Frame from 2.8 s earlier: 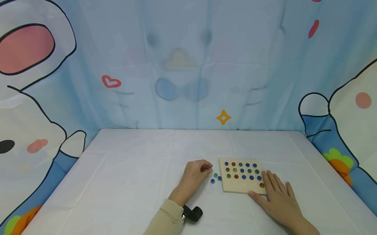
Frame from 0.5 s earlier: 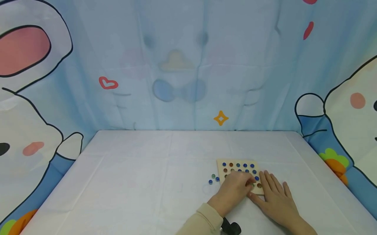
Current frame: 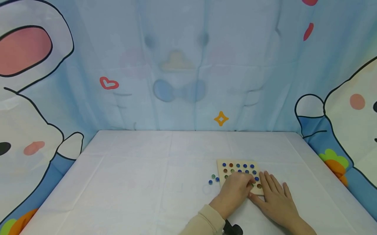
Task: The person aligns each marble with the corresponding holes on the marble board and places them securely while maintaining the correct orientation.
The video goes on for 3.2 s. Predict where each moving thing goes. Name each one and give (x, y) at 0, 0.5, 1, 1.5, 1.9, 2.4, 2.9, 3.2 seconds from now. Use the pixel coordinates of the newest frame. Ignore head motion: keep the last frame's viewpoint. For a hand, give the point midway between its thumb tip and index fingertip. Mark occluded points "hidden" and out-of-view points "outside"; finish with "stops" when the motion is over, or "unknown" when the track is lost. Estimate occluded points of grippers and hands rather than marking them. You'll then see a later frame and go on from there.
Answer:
left hand: (262, 182) (262, 181) (258, 180) (254, 177) (247, 173) (235, 168) (225, 165) (222, 167)

